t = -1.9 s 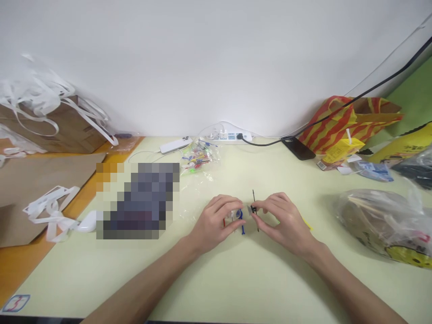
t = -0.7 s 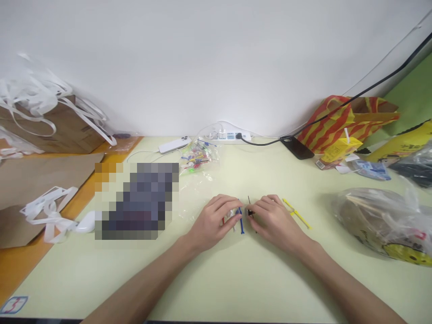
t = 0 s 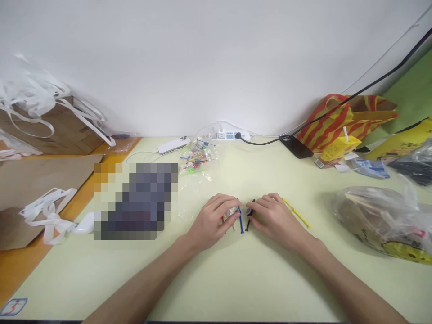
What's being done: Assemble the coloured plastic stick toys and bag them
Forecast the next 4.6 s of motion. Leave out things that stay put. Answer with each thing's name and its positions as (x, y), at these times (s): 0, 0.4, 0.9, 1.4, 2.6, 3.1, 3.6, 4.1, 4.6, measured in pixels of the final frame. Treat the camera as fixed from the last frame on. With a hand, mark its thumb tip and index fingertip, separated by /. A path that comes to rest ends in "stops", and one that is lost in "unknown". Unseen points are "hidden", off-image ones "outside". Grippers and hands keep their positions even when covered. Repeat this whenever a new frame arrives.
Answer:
green plastic arrow toy: hidden hidden (279, 221) (279, 221) hidden (278, 220) (273, 221) (254, 222) (248, 233)
green toy base piece: hidden hidden (272, 207) (270, 207) hidden (239, 213) (239, 209) (242, 214) (248, 226)
left hand: (237, 216)/(243, 207) (237, 215)/(243, 207) (236, 214)/(242, 207) (249, 230)/(260, 220) (248, 225)/(252, 215) (232, 212)/(246, 209) (236, 213)/(242, 210) (242, 220)/(244, 210) (247, 231)/(252, 221)
right hand: (252, 216)/(248, 211) (256, 215)/(246, 215) (279, 196)/(271, 195) (273, 208)/(270, 209) (259, 219)/(246, 223) (280, 215)/(280, 220) (275, 213)/(281, 226) (263, 216)/(257, 222) (257, 225)/(253, 233)

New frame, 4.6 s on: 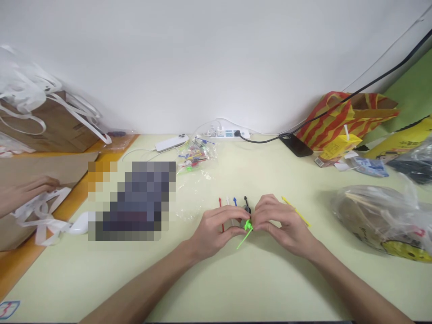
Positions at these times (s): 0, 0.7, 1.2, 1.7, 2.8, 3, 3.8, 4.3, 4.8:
green plastic arrow toy: (248, 233) (251, 231) (250, 221) (248, 221) (262, 210) (261, 211) (260, 200) stops
green toy base piece: (248, 226) (247, 231) (246, 221) (245, 220) (259, 208) (259, 209) (259, 209) hidden hidden
yellow toy base piece: hidden hidden hidden hidden hidden hidden (284, 204) (253, 229) (240, 217)
left hand: (247, 231)/(251, 221) (249, 237)/(252, 229) (245, 227)/(247, 217) (246, 227)/(247, 218) (236, 217)/(241, 206) (236, 216)/(241, 205) (236, 216)/(242, 209) (245, 228)/(250, 226) (233, 224)/(235, 230)
right hand: (257, 225)/(253, 233) (251, 229)/(251, 221) (255, 220)/(258, 207) (247, 227)/(243, 217) (262, 210)/(258, 210) (263, 206)/(260, 208) (285, 205)/(285, 209) (256, 224)/(254, 229) (294, 190)/(302, 197)

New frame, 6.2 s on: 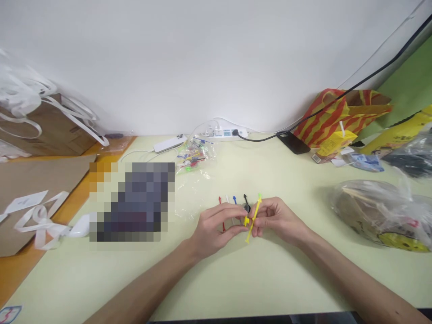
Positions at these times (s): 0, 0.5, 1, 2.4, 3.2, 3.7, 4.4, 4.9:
yellow plastic arrow toy: (254, 221) (255, 222) (256, 235) (275, 203) (275, 203) (277, 198) (273, 188) (222, 179)
yellow toy base piece: (247, 221) (250, 227) (252, 239) (272, 202) hidden hidden hidden hidden
clear plastic bag: (191, 195) (191, 195) (191, 195) (191, 195) (195, 196) (201, 193) (201, 194) (195, 198)
left hand: (247, 229)/(249, 217) (250, 236)/(252, 224) (253, 245)/(258, 235) (201, 187)/(199, 180) (211, 197)/(221, 185) (207, 190)/(213, 184) (204, 187)/(208, 188) (207, 189)/(209, 192)
right hand: (251, 225)/(249, 220) (251, 233)/(254, 226) (250, 246)/(255, 230) (276, 187)/(285, 196) (272, 200)/(282, 208) (280, 211)/(289, 208) (285, 191)/(288, 200) (230, 172)/(232, 178)

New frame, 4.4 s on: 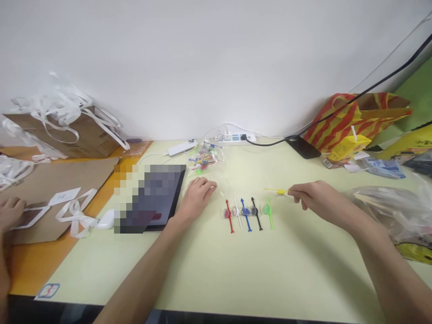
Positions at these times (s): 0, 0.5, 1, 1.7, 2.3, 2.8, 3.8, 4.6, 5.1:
yellow plastic arrow toy: (280, 192) (230, 181) (217, 183) (217, 185) hidden hidden (199, 186) hidden hidden
clear plastic bag: (211, 193) (204, 196) (209, 199) (217, 198) (222, 199) (222, 192) (204, 196) (206, 189) (215, 189)
left hand: (213, 188)/(216, 190) (216, 190)/(217, 193) (216, 189)/(218, 193) (213, 185)/(213, 174) (217, 189)/(220, 183) (214, 182)/(211, 174) (210, 180)/(206, 193) (226, 199)/(223, 180) (213, 198)/(223, 179)
right hand: (292, 194)/(295, 204) (238, 175)/(240, 180) (226, 177)/(228, 178) (226, 180)/(226, 180) (220, 186)/(228, 184) (222, 179)/(226, 173) (219, 181)/(222, 184) (224, 174)/(229, 181) (274, 225)/(282, 233)

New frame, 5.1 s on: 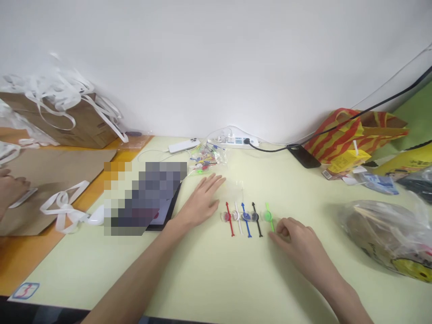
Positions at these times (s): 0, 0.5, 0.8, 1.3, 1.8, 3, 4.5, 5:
green plastic arrow toy: (269, 217) (272, 195) (257, 196) (241, 190) (231, 189) (208, 187) stops
left hand: (214, 200)/(226, 181) (219, 201)/(222, 192) (223, 203)/(223, 201) (219, 198)/(221, 200) stops
right hand: (275, 233)/(282, 241) (287, 202)/(285, 206) (275, 197)/(272, 202) (256, 188)/(254, 192) (243, 187)/(242, 190) (218, 189)/(219, 190) (277, 219)/(273, 217) (273, 213)/(269, 214)

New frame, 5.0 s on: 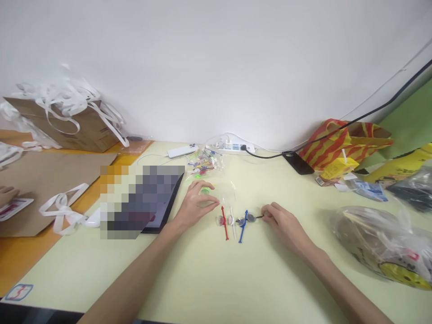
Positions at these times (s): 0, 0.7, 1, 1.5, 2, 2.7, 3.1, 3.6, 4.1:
black plastic arrow toy: (251, 218) (261, 210) (258, 188) (226, 196) (212, 194) stops
blue plastic arrow toy: (243, 224) (243, 224) (243, 224) (243, 224) (243, 224) (246, 228) (260, 212) (263, 201) (235, 182)
right hand: (268, 217)/(264, 218) (278, 202)/(274, 207) (276, 187)/(274, 188) (238, 192)/(238, 192) (219, 193)/(220, 192) (242, 233)/(244, 229) (258, 221)/(256, 212) (262, 203)/(261, 207) (235, 186)/(235, 189)

